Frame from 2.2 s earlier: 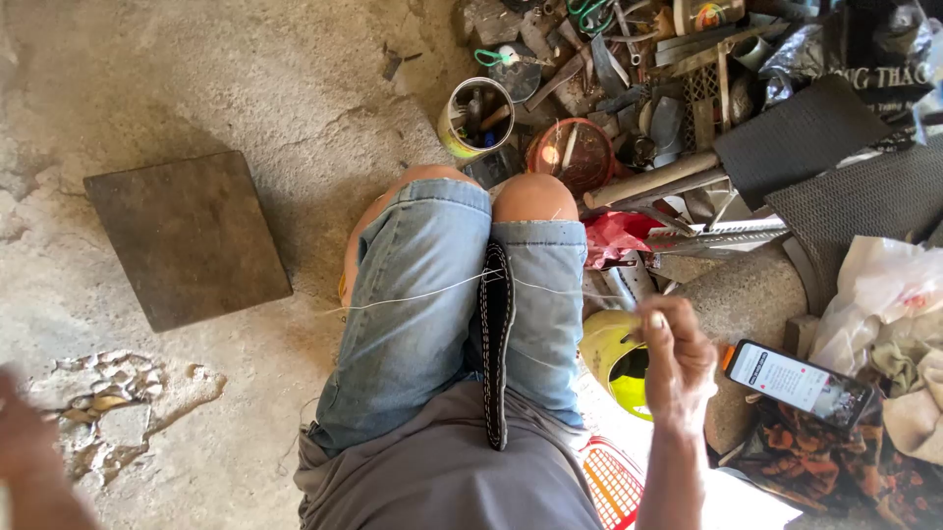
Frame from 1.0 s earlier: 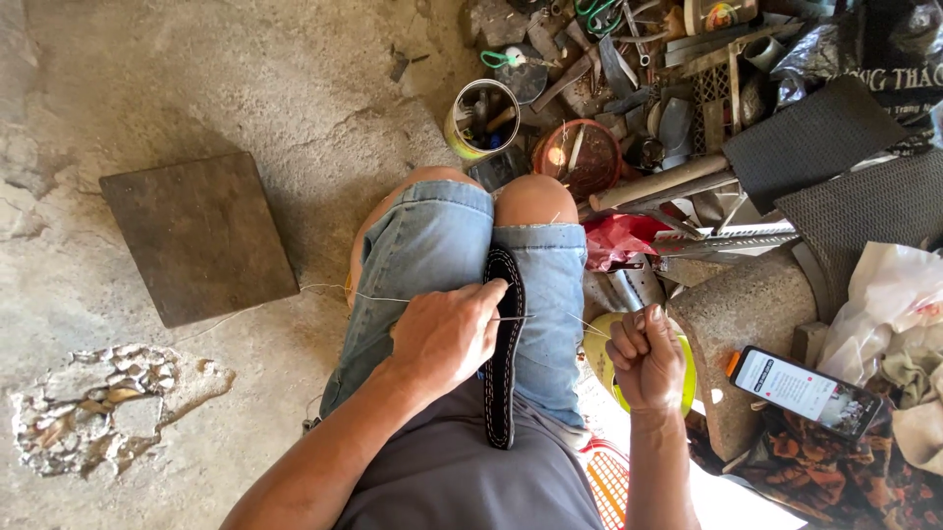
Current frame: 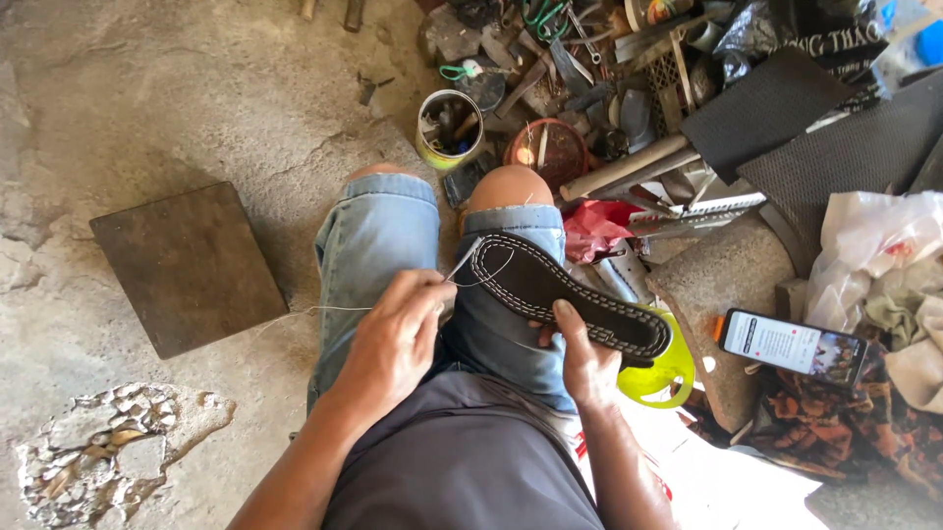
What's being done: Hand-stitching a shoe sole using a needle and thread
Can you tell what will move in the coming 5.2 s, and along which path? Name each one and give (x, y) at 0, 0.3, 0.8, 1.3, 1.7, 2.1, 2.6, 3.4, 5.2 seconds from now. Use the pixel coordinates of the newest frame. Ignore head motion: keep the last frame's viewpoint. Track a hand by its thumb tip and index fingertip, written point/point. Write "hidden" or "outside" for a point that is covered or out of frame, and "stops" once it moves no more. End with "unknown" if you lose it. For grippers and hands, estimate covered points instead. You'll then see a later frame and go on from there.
black shoe sole with white stitching: (567, 299) (573, 291) (575, 291) (576, 291) (546, 314) (523, 315) (524, 316) (462, 325) hidden
stitching awl needle: (460, 265) (459, 254) (493, 269) (497, 267) (496, 261) hidden hidden (461, 249) hidden
white thread: (342, 308) (339, 307) (365, 301) (366, 301) (343, 302) (331, 299) (331, 299) hidden (553, 331)
left hand: (435, 311)/(460, 288) (445, 303)/(454, 269) (478, 295)/(501, 274) (481, 294)/(500, 271) (464, 282)/(493, 265) (461, 269)/(495, 251) (471, 266)/(508, 254) (442, 257)/(447, 262) unknown
right hand: (553, 300)/(534, 320) (570, 297)/(553, 312) (574, 298)/(558, 310) (560, 293)/(557, 295) (525, 309)/(550, 278) (510, 308)/(520, 278) (507, 307)/(517, 275) (492, 248)/(492, 240) (429, 249)/(417, 225)

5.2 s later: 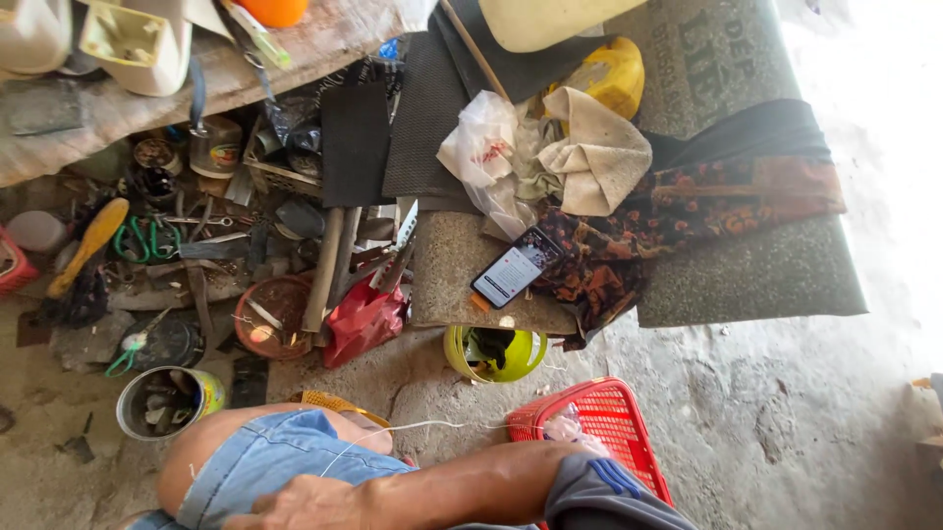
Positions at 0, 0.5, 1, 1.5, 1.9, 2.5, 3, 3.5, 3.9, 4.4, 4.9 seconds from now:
white thread: (413, 425) (351, 486) outside outside outside outside outside outside outside outside outside
right hand: (237, 527)/(211, 520) outside/(263, 513) outside/(246, 505) outside/(236, 515) outside/(236, 515) outside/(259, 496) (308, 479)/(287, 469) (338, 426)/(314, 411) outside (333, 471)/(347, 478) (347, 371)/(375, 389)

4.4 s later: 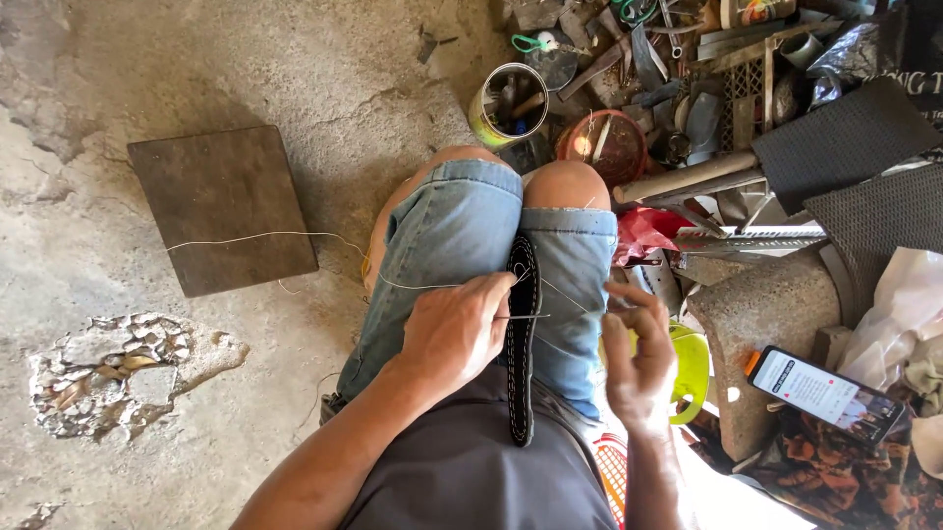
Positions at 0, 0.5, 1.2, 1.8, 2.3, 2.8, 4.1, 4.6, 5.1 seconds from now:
black shoe sole with white stitching: (522, 339) (531, 335) (552, 325) (633, 316) (636, 310) (642, 310) (640, 283) (634, 316) (634, 316)
stitching awl needle: (519, 317) (533, 311) (533, 335) (535, 286) (573, 279) (574, 275) hidden (533, 241) (532, 239)
white thread: (398, 286) (392, 281) (401, 284) (401, 291) (407, 289) (407, 290) (333, 239) stops
left hand: (501, 301)/(504, 306) (510, 299)/(523, 292) (518, 330)/(535, 293) (504, 327)/(529, 293) (540, 310)/(570, 290) (539, 307)/(571, 282) (515, 249)/(546, 240) (496, 254)/(514, 249) (513, 242)/(507, 254)
right hand: (609, 315)/(603, 330) (687, 279)/(673, 311) (524, 382)/(568, 316) (620, 308)/(609, 315) (613, 305)/(617, 301) (613, 308)/(620, 300) (548, 297)/(569, 265) (599, 260)/(610, 241) (584, 282)/(572, 273)

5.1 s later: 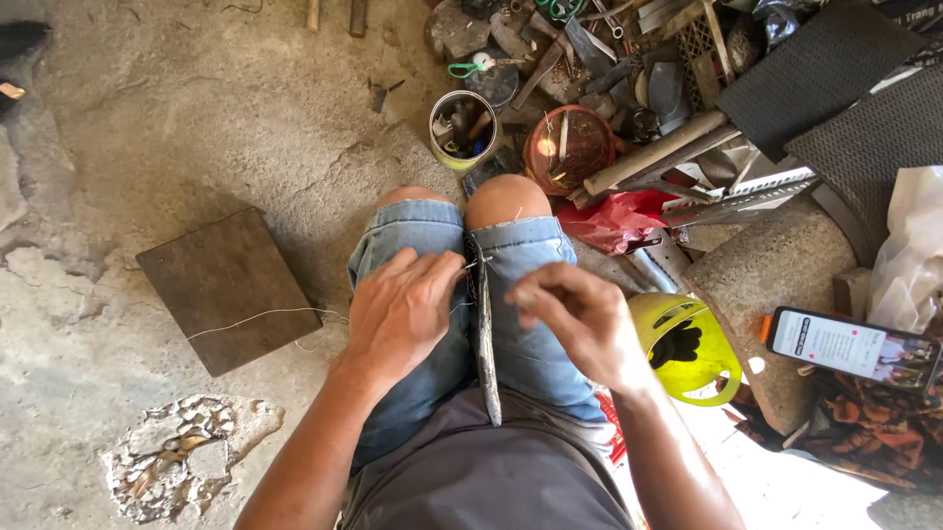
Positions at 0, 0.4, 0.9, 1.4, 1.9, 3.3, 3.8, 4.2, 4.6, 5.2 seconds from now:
black shoe sole with white stitching: (486, 331) (486, 331) (486, 331) (486, 331) (524, 323) (522, 315) (533, 305) (507, 313) (500, 323) (482, 330)
stitching awl needle: (474, 264) (474, 267) (419, 325) (446, 314) (443, 294) hidden (505, 304) (158, 407) hidden hidden
white thread: (280, 311) (275, 313) (410, 283) (417, 278) (288, 326) (319, 329) (348, 338) (346, 308) (357, 308) (397, 297)
left hand: (454, 271)/(455, 282) (462, 272)/(453, 281) (440, 303)/(371, 324) (451, 297)/(387, 308) (456, 301)/(421, 316) (486, 308)/(463, 344) (490, 305)/(489, 308) (205, 388)/(204, 380) (66, 450)/(74, 472) (262, 346)/(253, 331)
right hand: (519, 297)/(508, 290) (504, 287)/(494, 256) (519, 327)/(535, 323) (433, 424)/(459, 337) (568, 337)/(571, 337) (549, 339)/(559, 363) (560, 329)/(570, 361) (523, 345)/(537, 360) (513, 355)/(526, 363) (665, 318)/(665, 349)

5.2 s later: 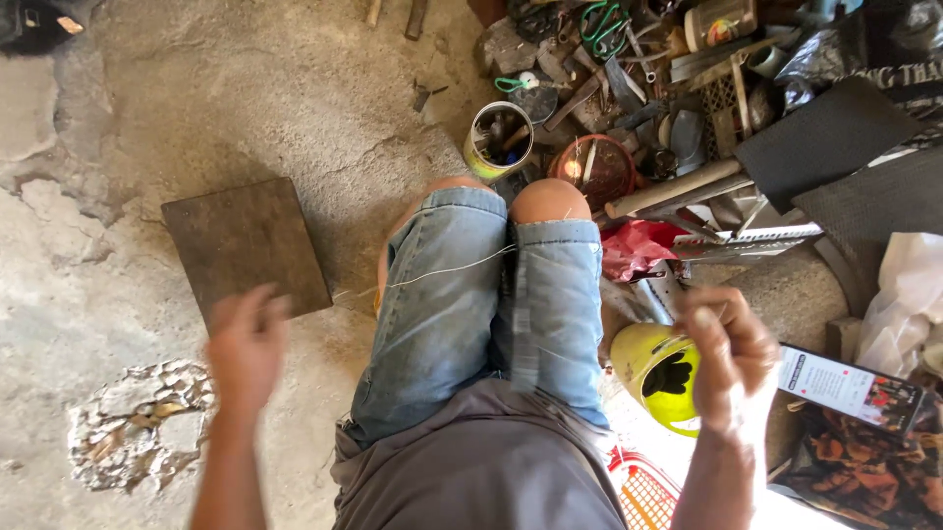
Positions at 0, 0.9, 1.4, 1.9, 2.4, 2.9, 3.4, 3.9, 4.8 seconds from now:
black shoe sole with white stitching: (516, 312) (497, 309) (534, 305) (554, 309) (611, 295) (616, 293) (616, 292) (596, 289) (574, 272)
stitching awl needle: hidden (488, 301) (515, 314) (539, 315) (498, 260) (557, 273) (557, 271) (541, 262) hidden
white thread: (435, 272) (393, 278) (410, 280) (411, 284) (395, 282) (435, 279) stops
left hand: (282, 308)/(274, 292) (485, 294)/(492, 282) (507, 302)/(523, 280) (526, 301)/(539, 282) (479, 294)/(494, 261) (525, 306)/(554, 282) (523, 305)/(553, 279) (505, 289)/(541, 266) (502, 267)/(533, 252)
right hand: (696, 315)/(691, 346) (533, 264)/(535, 256) (686, 317)/(663, 343) (546, 372)/(580, 293) (613, 297)/(614, 295) (595, 297)/(595, 308) (597, 297)/(596, 308) (567, 299)/(587, 279) (540, 308)/(552, 270)

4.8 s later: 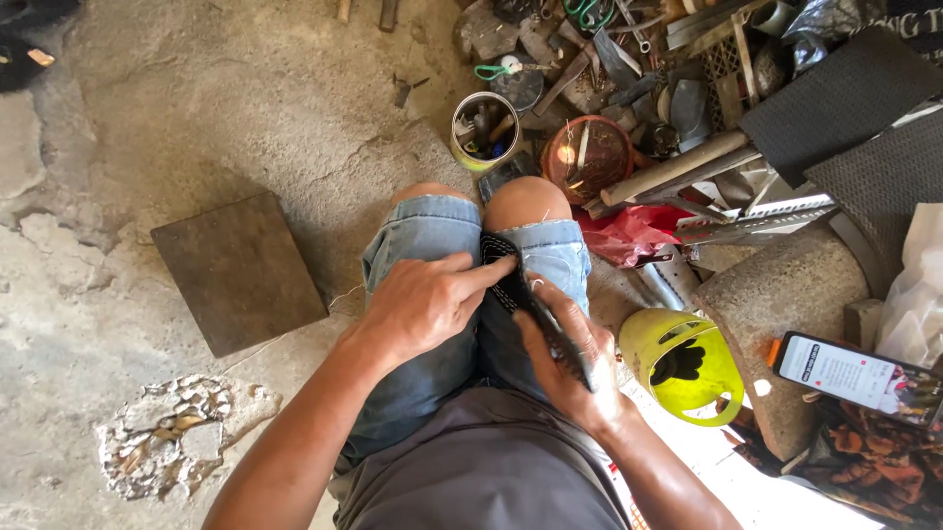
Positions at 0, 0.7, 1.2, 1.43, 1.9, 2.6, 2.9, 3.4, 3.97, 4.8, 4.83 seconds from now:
black shoe sole with white stitching: (536, 306) (518, 343) (518, 343) (518, 343) (518, 343) (518, 343) (518, 343) (538, 336) (543, 335) (555, 325) (557, 323)
stitching awl needle: hidden (498, 275) (498, 269) (495, 277) (495, 268) (390, 317) (471, 304) (498, 309) (511, 307) (418, 368) (388, 370)
white thread: (339, 297) (349, 322) (360, 328) (365, 315) (375, 304) (447, 289) (417, 306) (375, 320) (381, 320) (468, 343) (452, 336)
left hand: (480, 285)/(512, 266) (478, 281)/(478, 285) (474, 277)/(478, 282) (466, 297)/(478, 295) (479, 284)/(476, 287) (435, 337)/(384, 335) (510, 335)/(452, 319) (488, 301)/(482, 275) (499, 286)/(477, 317) (450, 387)/(414, 392) (420, 386)/(391, 393)
right hand: (521, 327)/(531, 286) (523, 264)/(524, 256) (555, 339)/(543, 338) (534, 295)/(526, 275) (542, 286)/(541, 245) (533, 325)/(517, 312) (631, 411)/(617, 394) (562, 361)/(556, 314) (566, 355)/(574, 378) (586, 348)/(601, 382) (588, 346)/(603, 381)

